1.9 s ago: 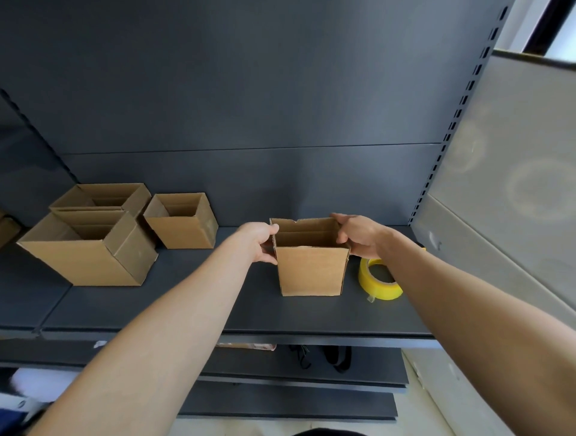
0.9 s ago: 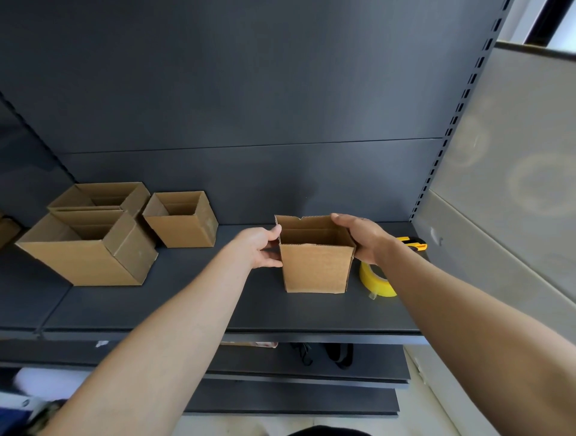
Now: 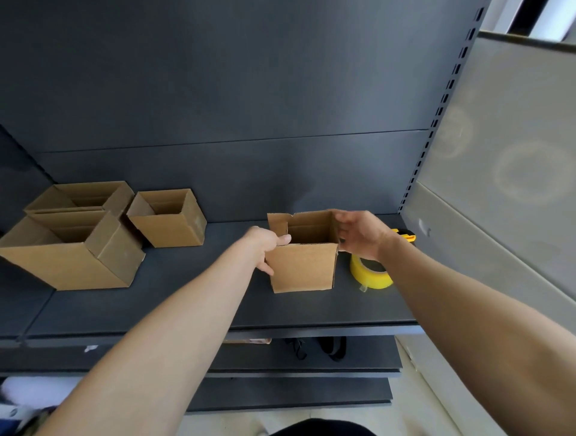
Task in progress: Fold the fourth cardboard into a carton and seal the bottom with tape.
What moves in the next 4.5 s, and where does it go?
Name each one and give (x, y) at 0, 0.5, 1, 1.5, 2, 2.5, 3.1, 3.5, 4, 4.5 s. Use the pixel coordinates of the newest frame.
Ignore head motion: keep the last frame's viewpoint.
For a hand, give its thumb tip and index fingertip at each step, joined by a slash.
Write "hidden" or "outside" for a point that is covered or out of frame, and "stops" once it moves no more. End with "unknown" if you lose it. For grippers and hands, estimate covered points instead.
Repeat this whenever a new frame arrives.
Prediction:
yellow tape roll: (371, 271) (371, 271) (371, 271) (371, 271) (371, 271) (371, 271) (370, 264) (380, 251) (335, 221) (311, 219)
left hand: (293, 240)/(268, 236) (290, 236)/(283, 235) (295, 252)/(289, 240) (297, 246)/(284, 238) (297, 242)/(293, 233) (294, 233)/(295, 235) (272, 239)/(281, 224) (283, 239)/(288, 232) (297, 234)/(300, 228) (287, 231)/(289, 225)
right hand: (334, 218)/(325, 216) (323, 235)/(323, 220) (328, 232)/(319, 220) (323, 203)/(322, 219) (320, 234)/(316, 224) (324, 231)/(319, 225) (369, 271)/(368, 266) (368, 237)/(378, 243) (316, 206)/(321, 211) (287, 200)/(301, 205)

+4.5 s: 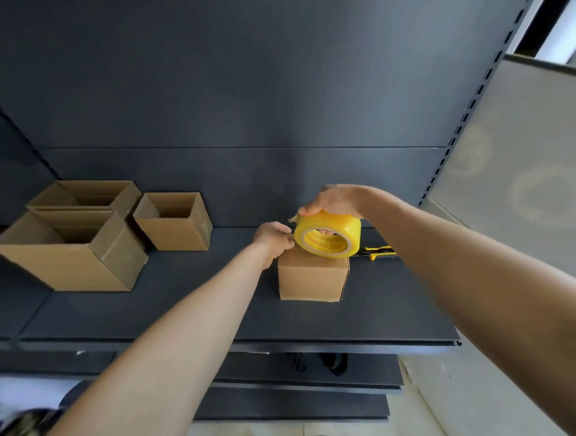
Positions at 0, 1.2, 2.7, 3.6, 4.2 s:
small brown cardboard box: (312, 271) (315, 266) (323, 265) (320, 264) (315, 266)
yellow tape roll: (328, 234) (343, 229) (332, 229) (328, 224) (329, 225)
left hand: (292, 239)/(295, 234) (289, 223)/(294, 231) (267, 244)/(276, 247) (282, 241)/(287, 232) (283, 235)/(296, 225)
right hand: (296, 209)/(309, 215) (313, 208)/(329, 206) (300, 237)/(314, 218) (295, 236)/(308, 213) (308, 210)/(321, 211)

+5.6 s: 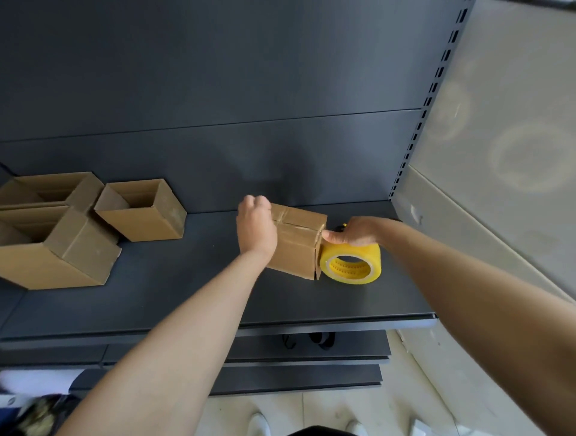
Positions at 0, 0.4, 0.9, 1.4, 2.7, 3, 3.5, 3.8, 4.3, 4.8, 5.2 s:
small brown cardboard box: (293, 241) (277, 233) (274, 222) (269, 211) stops
yellow tape roll: (351, 261) (337, 262) (321, 265) (299, 259) (285, 265) (291, 264) (279, 263) (274, 259) (264, 267) (272, 277) (276, 275)
yellow and black utility knife: (346, 227) (346, 227) (346, 227) (346, 227) (352, 226) (331, 230) (310, 226) (309, 222) (346, 239) (345, 238) (351, 255)
left hand: (264, 211)/(265, 209) (323, 229)/(287, 202) (300, 225)/(284, 189) (280, 226)/(275, 187) (273, 239)/(269, 246) (288, 233)/(280, 242) (279, 230)/(268, 242) (275, 228)/(266, 238) (270, 233)/(262, 240) (273, 242)/(267, 241) (273, 247)/(271, 251)
right hand: (318, 232)/(346, 245) (331, 259)/(334, 256) (297, 243)/(324, 258) (282, 247)/(295, 255) (353, 235)/(354, 223) (337, 232)/(330, 223) (331, 237)/(310, 219) (331, 240)/(309, 216) (356, 249)/(339, 229) (327, 241)/(328, 230) (288, 232)/(286, 237)

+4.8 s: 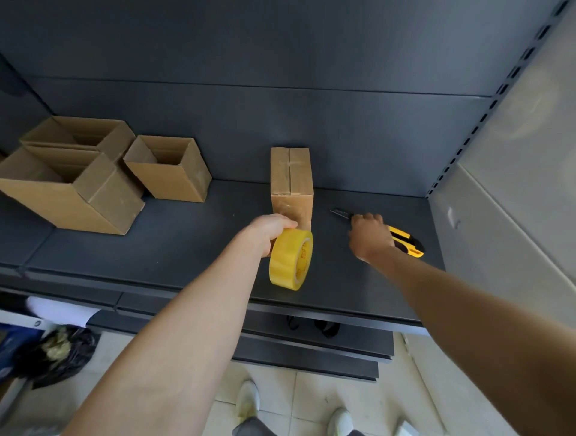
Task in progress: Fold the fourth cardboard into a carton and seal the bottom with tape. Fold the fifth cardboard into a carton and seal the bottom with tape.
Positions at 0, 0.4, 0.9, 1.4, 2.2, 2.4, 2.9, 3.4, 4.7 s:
small brown cardboard box: (292, 186) (292, 186) (292, 186) (292, 186) (292, 186) (306, 196) (291, 189) (289, 194) (190, 207)
yellow tape roll: (292, 259) (297, 260) (298, 277) (372, 259) (391, 273) (379, 258) stops
yellow and black utility knife: (385, 234) (404, 255) stops
left hand: (299, 224)/(293, 222) (298, 229)/(296, 233) (301, 239)/(294, 240) (366, 235)/(366, 241) (308, 212)/(311, 220) (304, 194)/(301, 215) (267, 183)/(258, 194) (260, 184)/(262, 197) (160, 222)/(163, 207)
right hand: (356, 233)/(359, 222) (317, 217)/(315, 222) (317, 229)/(311, 270) (378, 225)/(378, 231) (365, 269)/(372, 269) (366, 212)/(365, 213) (302, 163)/(320, 160) (308, 175)/(321, 174) (210, 181)/(217, 197)

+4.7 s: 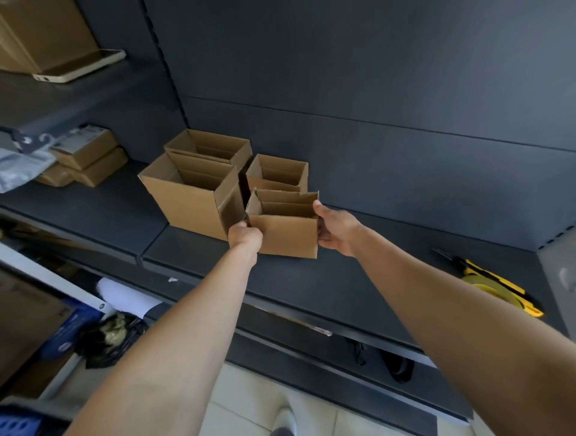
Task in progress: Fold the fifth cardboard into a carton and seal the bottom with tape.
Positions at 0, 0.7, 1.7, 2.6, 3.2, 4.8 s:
small brown cardboard box: (284, 224) (244, 210) stops
left hand: (253, 235)/(254, 221) (234, 218)/(230, 221) outside unknown
right hand: (311, 203)/(310, 218) (280, 187)/(284, 205) outside unknown

